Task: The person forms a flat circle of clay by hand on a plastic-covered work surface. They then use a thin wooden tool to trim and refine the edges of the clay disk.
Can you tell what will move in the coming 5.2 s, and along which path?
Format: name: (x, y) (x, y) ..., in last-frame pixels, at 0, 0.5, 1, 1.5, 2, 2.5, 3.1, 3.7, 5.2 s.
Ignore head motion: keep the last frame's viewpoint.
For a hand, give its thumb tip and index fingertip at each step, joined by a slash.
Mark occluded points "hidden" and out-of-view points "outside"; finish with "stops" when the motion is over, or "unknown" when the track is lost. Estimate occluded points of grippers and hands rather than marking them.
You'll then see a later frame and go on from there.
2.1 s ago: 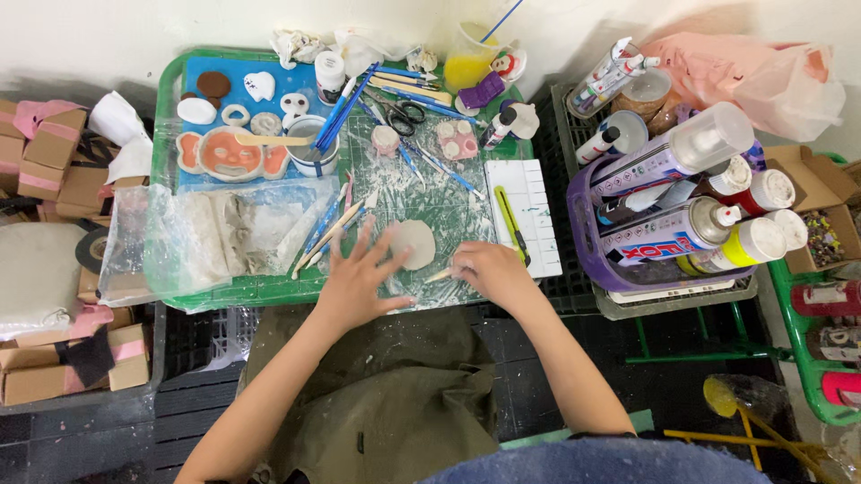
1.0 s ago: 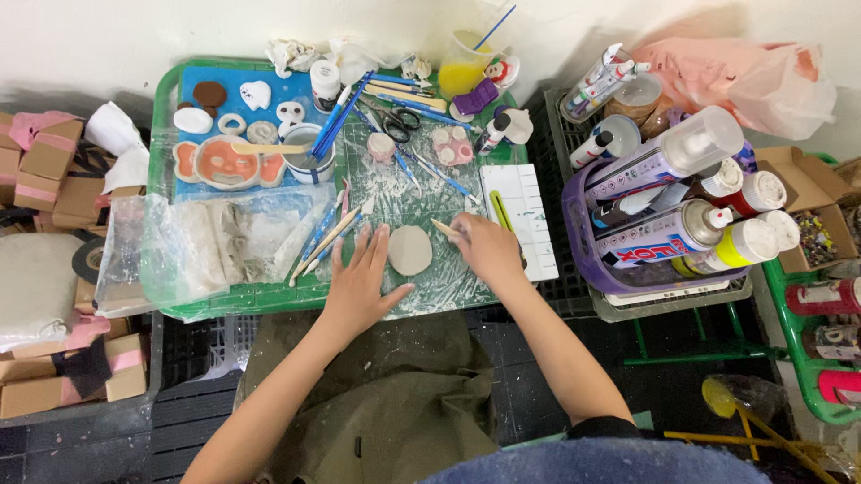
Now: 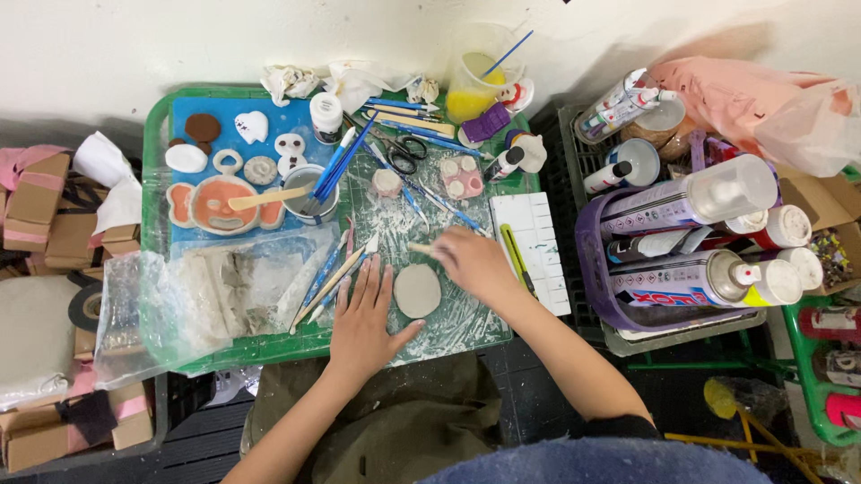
wooden clay modeling tool: (449, 258) (443, 344) (453, 338) (472, 264) (437, 250) (407, 240) (395, 247) (385, 235) (432, 346)
left hand: (420, 323)/(385, 267) (415, 317)/(391, 268) (415, 317)/(390, 267) (412, 322)/(383, 266) (424, 320)/(378, 257) (422, 321)/(368, 256) (422, 323)/(354, 258) (423, 320)/(348, 256) (412, 321)/(384, 271)
right hand: (436, 256)/(440, 252) (434, 314)/(447, 322) (437, 309)/(448, 324) (454, 264)/(458, 253) (424, 260)/(421, 255) (403, 266)/(398, 268) (383, 265)/(394, 267) (379, 262)/(380, 260) (425, 327)/(440, 312)

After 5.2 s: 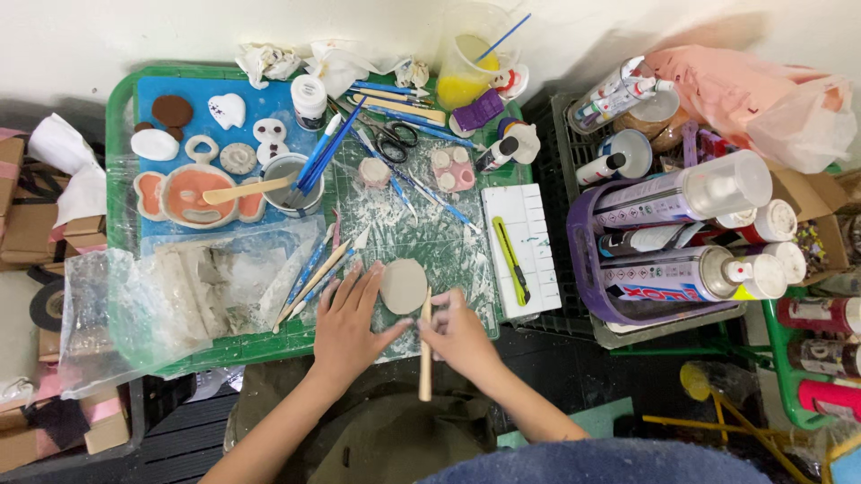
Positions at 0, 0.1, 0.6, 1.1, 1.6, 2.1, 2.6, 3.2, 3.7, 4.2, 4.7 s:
wooden clay modeling tool: (426, 344) (451, 337) (461, 284) (449, 264) (449, 258) (418, 248) (392, 243) (426, 232) (454, 243) stops
left hand: (407, 321)/(378, 269) (406, 329)/(379, 267) (375, 299)/(373, 289) (378, 301)/(370, 295) (396, 315)/(371, 268) (403, 332)/(364, 263) (406, 329)/(356, 260) (399, 322)/(369, 265) (401, 321)/(374, 269) (401, 326)/(377, 281) (396, 322)/(379, 289)
right hand: (420, 325)/(435, 309) (434, 316)/(440, 309) (455, 295)/(448, 295) (449, 283)/(446, 282) (444, 269)/(447, 260) (409, 257)/(403, 256) (393, 270)/(386, 269) (425, 240)/(415, 230) (418, 283)/(417, 259) (402, 287)/(398, 260) (401, 280)/(399, 256)

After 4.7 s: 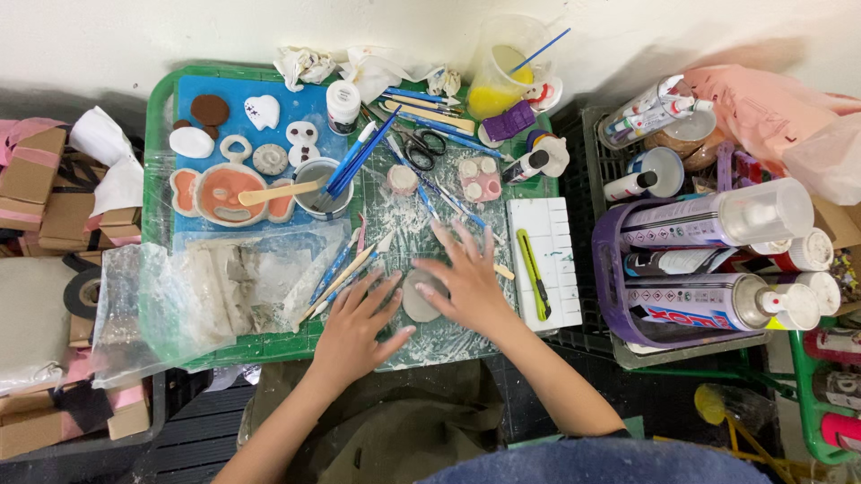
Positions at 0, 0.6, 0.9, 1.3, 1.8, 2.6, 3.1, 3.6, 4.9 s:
wooden clay modeling tool: (475, 254) (467, 260) (470, 258) (438, 248) (413, 252) (444, 341) (451, 352) (455, 327) (473, 241)
blue sculpting tool with white blade tip: (352, 274) (352, 274) (352, 274) (352, 274) (352, 274) (352, 274) (352, 274) (352, 274) (474, 254)
left hand: (412, 331)/(396, 297) (413, 329)/(398, 285) (387, 332)/(385, 281) (389, 318)/(384, 287) (393, 318)/(376, 289) (381, 314)/(387, 281) (381, 313)/(386, 282) (373, 308)/(376, 286) (385, 299)/(382, 283)
right hand: (418, 289)/(417, 264) (463, 265)/(465, 252) (463, 261)/(466, 252) (442, 253)/(432, 257) (413, 270)/(406, 269) (450, 351)/(435, 335) (457, 365)/(445, 345) (466, 345)/(454, 332) (456, 257)/(457, 242)

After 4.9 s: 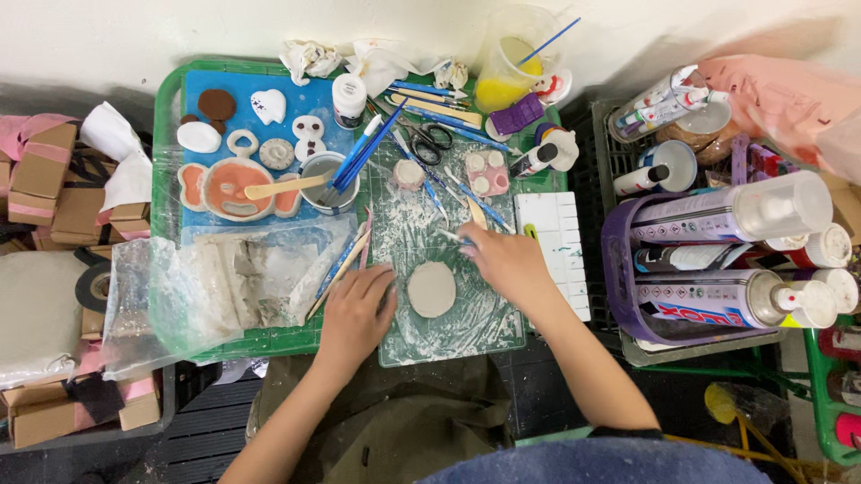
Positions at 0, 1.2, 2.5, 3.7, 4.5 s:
blue sculpting tool with white blade tip: (482, 247) (465, 238) (478, 259) (685, 338) (524, 272)
yellow-green utility knife: (540, 265) (540, 265) (540, 265) (630, 298) (653, 313)
left hand: (393, 292)/(390, 276) (389, 290)/(388, 272) (387, 288)/(387, 273) (567, 271)/(570, 253) (412, 280)/(425, 260)
right hand: (464, 251)/(465, 236) (449, 240)/(446, 242) (450, 266)/(441, 261) (638, 304)/(649, 294) (497, 265)/(496, 257)

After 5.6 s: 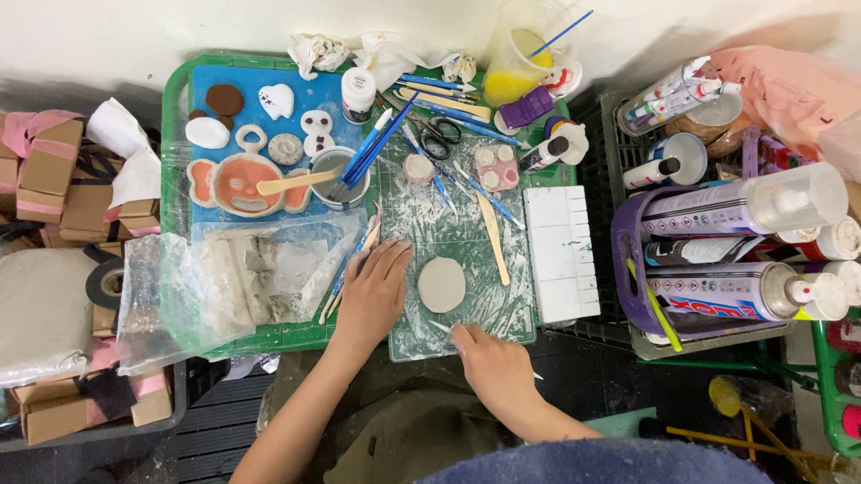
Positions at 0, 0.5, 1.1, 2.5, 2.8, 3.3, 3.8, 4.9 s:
blue sculpting tool with white blade tip: (486, 350) (475, 345) (464, 349) (493, 306) (487, 327) (506, 300) (502, 268) (501, 290)
right hand: (464, 345)/(460, 332) (455, 344)/(446, 323) (465, 356)/(442, 325) (489, 314)/(470, 311) (478, 325)/(465, 318) (496, 305)/(481, 298) (496, 280)/(481, 280) (498, 281)/(491, 272)

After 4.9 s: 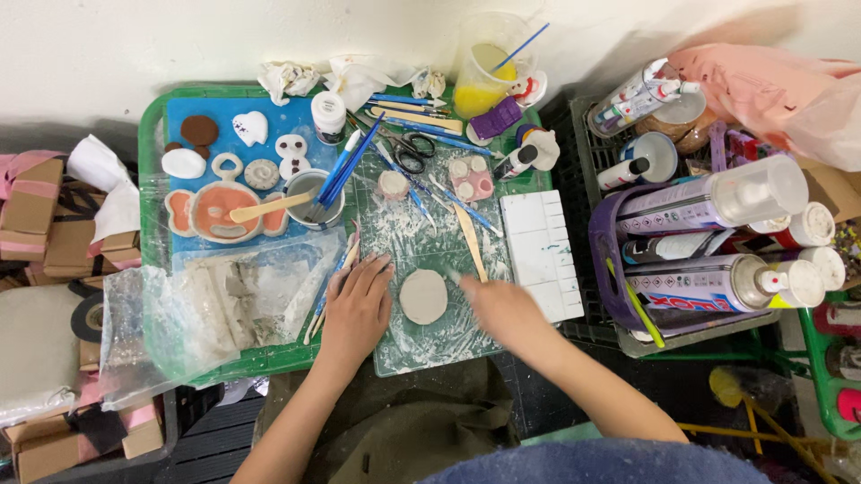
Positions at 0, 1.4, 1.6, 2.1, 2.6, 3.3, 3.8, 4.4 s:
blue sculpting tool with white blade tip: (487, 298) (457, 237) (474, 263) (480, 285) (480, 283) (447, 250) (502, 275) (489, 259)
left hand: (383, 289)/(389, 269) (385, 289)/(389, 267) (394, 288)/(395, 265) (433, 301)/(431, 266) (448, 303)/(439, 254) (410, 301)/(393, 266) (395, 297)/(392, 272) (377, 312)/(384, 286)
right hand: (483, 290)/(476, 281) (443, 254)/(438, 253) (457, 262)/(452, 252) (468, 279)/(468, 270) (466, 277)/(465, 267) (436, 255)/(431, 248) (482, 284)/(477, 279) (470, 265)/(465, 261)

